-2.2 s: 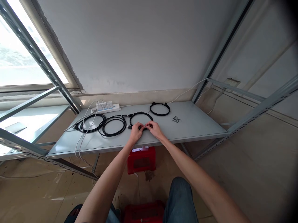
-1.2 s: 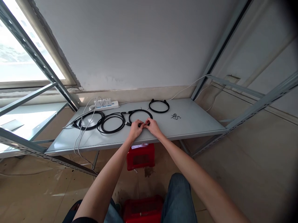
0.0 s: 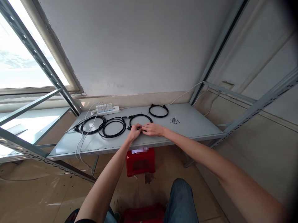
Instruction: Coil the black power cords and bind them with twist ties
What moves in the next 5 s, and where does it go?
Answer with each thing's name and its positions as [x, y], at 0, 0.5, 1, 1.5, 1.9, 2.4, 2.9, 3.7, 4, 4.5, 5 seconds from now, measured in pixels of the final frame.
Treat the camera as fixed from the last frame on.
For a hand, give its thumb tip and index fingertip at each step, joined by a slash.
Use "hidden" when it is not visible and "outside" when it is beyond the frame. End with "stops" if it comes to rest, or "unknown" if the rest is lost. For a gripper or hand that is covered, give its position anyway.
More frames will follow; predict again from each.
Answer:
right hand: [145, 131]/[144, 135] [143, 131]/[144, 136] [144, 131]/[147, 136] [146, 131]/[148, 134] [147, 132]/[147, 134] [149, 133]/[149, 132] [148, 132]/[148, 134] [150, 132]/[147, 132] [145, 134]/[145, 135] [151, 132]/[149, 132] [148, 131]/[148, 132]

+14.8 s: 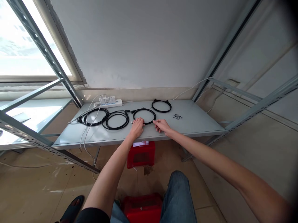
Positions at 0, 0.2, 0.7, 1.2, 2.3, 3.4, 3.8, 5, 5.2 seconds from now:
left hand: [141, 124]/[144, 125] [144, 128]/[147, 129] [130, 118]/[138, 120] [147, 127]/[147, 126] [141, 125]/[146, 124] [141, 125]/[146, 125] [141, 125]/[145, 125] [155, 121]/[157, 122] [157, 120]/[159, 116]
right hand: [153, 121]/[155, 123] [164, 117]/[163, 120] [156, 122]/[160, 122] [149, 126]/[150, 127] [155, 123]/[151, 123] [158, 122]/[154, 121] [157, 122]/[154, 123] [158, 118]/[160, 125] [159, 118]/[161, 124]

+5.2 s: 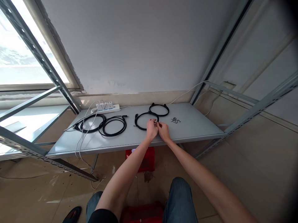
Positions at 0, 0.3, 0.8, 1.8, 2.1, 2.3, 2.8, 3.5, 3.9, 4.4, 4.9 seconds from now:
coiled black power cord: [147, 121] [148, 123] [146, 122] [145, 122] [146, 123] [147, 125] [149, 103] [161, 108] stops
coiled black power cord: [113, 126] [113, 126] [113, 126] [113, 126] [113, 126] [113, 126] [113, 126] [113, 126] [113, 125] [124, 128] [137, 131]
left hand: [155, 124]/[157, 121] [135, 128]/[143, 122] [137, 130]/[141, 128] [137, 130]/[140, 128] [140, 131]/[141, 130] [148, 136]/[145, 134] [155, 108]/[152, 109] [165, 112]/[162, 110] [127, 121]/[125, 122] [131, 137]/[129, 137] [128, 130]/[123, 131]
right hand: [157, 122]/[159, 128] [159, 123]/[162, 127] [157, 125]/[155, 120] [151, 131]/[152, 131] [158, 130]/[162, 133] [166, 126]/[168, 131] [167, 127]/[166, 130] [167, 128]/[166, 130] [167, 127]/[166, 130] [166, 127]/[166, 130] [147, 127]/[149, 124]

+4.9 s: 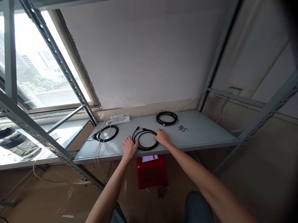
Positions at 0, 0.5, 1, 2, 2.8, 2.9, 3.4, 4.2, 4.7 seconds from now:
coiled black power cord: [146, 139] [146, 132] [143, 133] [148, 133] [149, 139] [149, 138] [149, 138] [149, 135] [148, 134]
left hand: [137, 139]/[133, 139] [136, 126]/[135, 128] [139, 129]/[137, 136] [142, 129]/[139, 136] [142, 133]/[141, 135] [141, 133]/[141, 135] [151, 141]/[151, 138] [151, 145]/[149, 145] [153, 142]/[150, 142]
right hand: [155, 136]/[157, 133] [153, 123]/[153, 124] [146, 128]/[150, 132] [153, 129]/[159, 132] [153, 129]/[155, 131] [154, 129]/[155, 132] [154, 129]/[155, 129] [158, 131]/[156, 128] [192, 128]/[190, 128]

